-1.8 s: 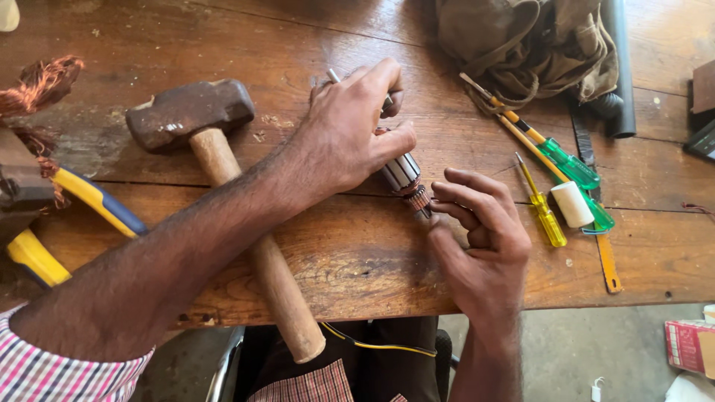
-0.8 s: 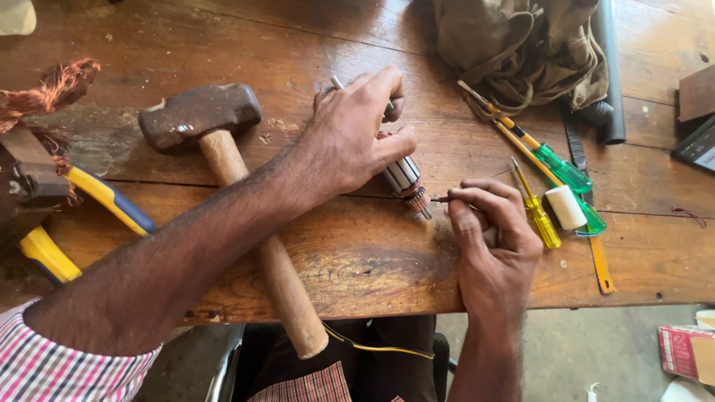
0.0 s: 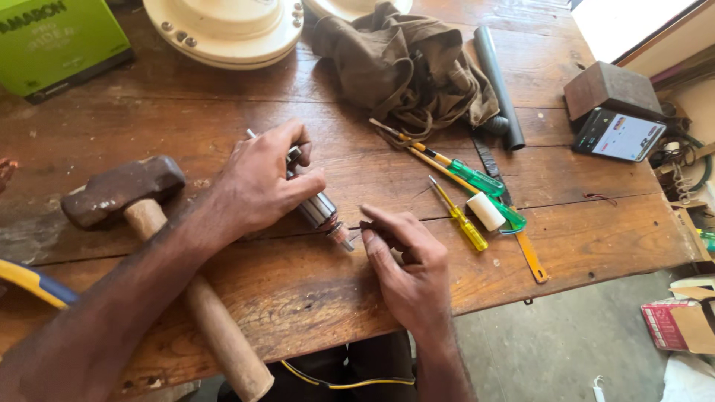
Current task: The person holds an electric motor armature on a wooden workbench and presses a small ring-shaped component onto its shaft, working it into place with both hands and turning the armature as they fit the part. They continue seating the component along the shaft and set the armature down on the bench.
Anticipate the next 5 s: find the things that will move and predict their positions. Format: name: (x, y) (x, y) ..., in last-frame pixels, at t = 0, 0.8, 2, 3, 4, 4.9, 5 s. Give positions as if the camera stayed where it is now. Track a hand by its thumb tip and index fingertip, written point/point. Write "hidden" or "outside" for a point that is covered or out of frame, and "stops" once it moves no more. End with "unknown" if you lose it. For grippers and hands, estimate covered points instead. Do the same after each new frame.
small dark metal piece: (366, 227) (368, 224) (346, 232) (348, 227) (341, 235) (347, 223) (346, 224)
right hand: (367, 236)/(366, 214) (371, 231)/(372, 214) (345, 236)/(339, 215) (348, 236)/(344, 217) (344, 239)/(340, 219) (353, 229)/(352, 214) (351, 229)/(351, 215)

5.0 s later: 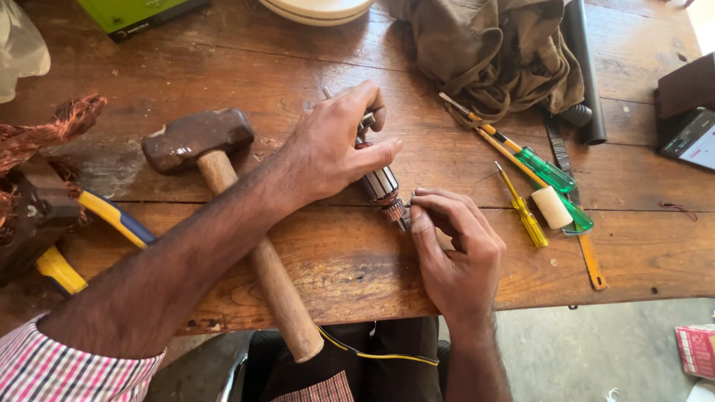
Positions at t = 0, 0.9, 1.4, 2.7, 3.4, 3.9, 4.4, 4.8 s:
small dark metal piece: (412, 204) (402, 207) (400, 208) (402, 205) (410, 202) (400, 192) (403, 195) (420, 194)
right hand: (417, 211)/(419, 196) (410, 210)/(406, 196) (404, 209)/(400, 199) (404, 208)/(401, 192) (416, 208)/(424, 184) (403, 199)/(416, 194) (404, 198)/(425, 197) (430, 199)/(442, 177)

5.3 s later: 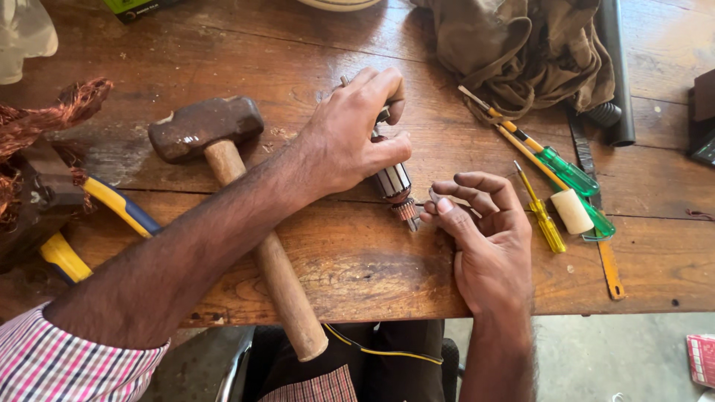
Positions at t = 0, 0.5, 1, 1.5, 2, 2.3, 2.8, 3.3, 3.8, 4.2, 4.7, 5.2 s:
small dark metal piece: (435, 197) (443, 196) (439, 197) (435, 201) (427, 200) (420, 202) (419, 204) (417, 203) (423, 217) (449, 201) (428, 209) (409, 205)
left hand: (403, 138)/(388, 114) (403, 139)/(389, 114) (404, 139)/(388, 115) (403, 142)/(388, 115) (404, 140)/(388, 114) (403, 139)/(388, 113) (404, 138)/(389, 110) (404, 136)/(390, 108) (403, 132)/(390, 104) (407, 133)/(385, 119) (399, 122)/(397, 107) (399, 134)/(389, 124)
right hand: (446, 205)/(462, 179) (455, 204)/(455, 186) (448, 207)/(451, 182) (448, 209)/(446, 199) (431, 213)/(437, 186) (422, 213)/(422, 190) (416, 213)/(420, 192) (416, 211)/(419, 189) (432, 217)/(433, 202) (466, 203)/(461, 196) (432, 217)/(439, 196) (411, 214)/(411, 199)

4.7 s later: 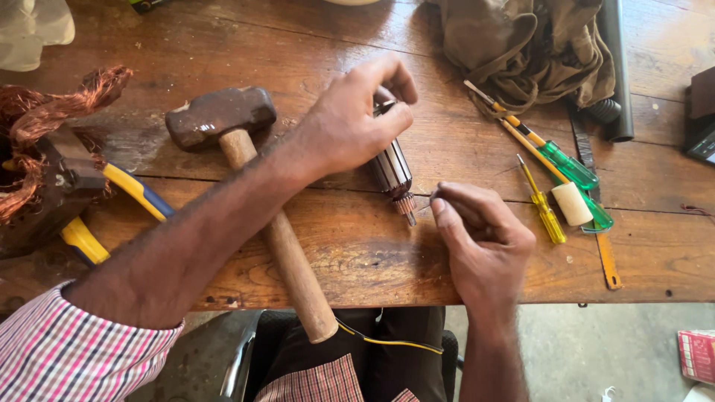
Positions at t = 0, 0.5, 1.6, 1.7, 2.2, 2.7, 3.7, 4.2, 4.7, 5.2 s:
small dark metal piece: (436, 198) (417, 194) (421, 206) (423, 204) (422, 197) (419, 195) (425, 200) (421, 198) stops
left hand: (409, 113)/(407, 98) (409, 124)/(399, 116) (408, 120)/(394, 113) stops
right hand: (439, 206)/(446, 186) (419, 202)/(420, 188) (417, 206)/(421, 189) (420, 204)/(423, 187) (419, 204)/(424, 189) (421, 199)/(422, 185) (431, 208)/(439, 184) (426, 207)/(426, 189) (418, 205)/(419, 190) (418, 205)/(417, 186)

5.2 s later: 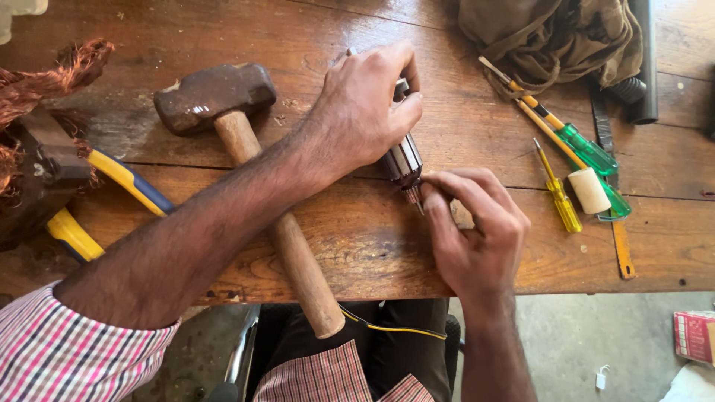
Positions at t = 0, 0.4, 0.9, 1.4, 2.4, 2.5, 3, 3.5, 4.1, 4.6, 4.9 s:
small dark metal piece: (431, 186) (426, 187) (431, 188) (434, 184) (489, 190) (493, 188) (478, 189) (476, 190) (474, 191) (431, 197) (435, 200)
left hand: (416, 98)/(406, 88) (415, 95)/(404, 85) (415, 95)/(405, 86) (417, 97)/(406, 86) (452, 126)/(420, 89) (453, 128)/(424, 90) (443, 132)/(418, 95) (437, 131)/(415, 96) (436, 129)/(415, 94) (424, 115)/(414, 90) (420, 111)/(411, 86)
right hand: (431, 193)/(430, 174) (432, 194)/(433, 176) (432, 198)/(433, 182) (436, 193)/(436, 179) (505, 193)/(503, 183) (511, 189)/(510, 181) (487, 197)/(489, 184) (484, 198)/(487, 185) (480, 201)/(484, 185) (434, 201)/(438, 182) (434, 204)/(434, 183)

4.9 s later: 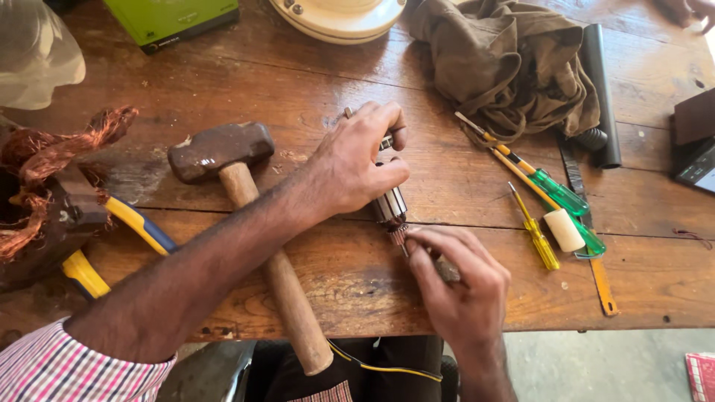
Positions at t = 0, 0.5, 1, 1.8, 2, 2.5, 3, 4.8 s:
electric motor armature: (383, 191) (383, 193) (382, 193) (386, 190) (388, 189) (387, 191) (389, 190) (387, 169)
small dark metal piece: (416, 242) (417, 253) (415, 251) (417, 240) (418, 237) (414, 246) (420, 231) (452, 259)
left hand: (400, 163)/(392, 141) (400, 162)/(391, 139) (400, 162)/(391, 141) (401, 163)/(395, 141) (403, 163)/(396, 136) (402, 163)/(393, 139) (417, 167)/(397, 143) (409, 155)/(396, 132)
right hand: (415, 246)/(414, 226) (415, 249)/(419, 232) (413, 255)/(418, 240) (421, 242)/(420, 226) (423, 239)/(420, 225) (421, 247)/(418, 231) (423, 234)/(424, 219) (461, 263)/(464, 254)

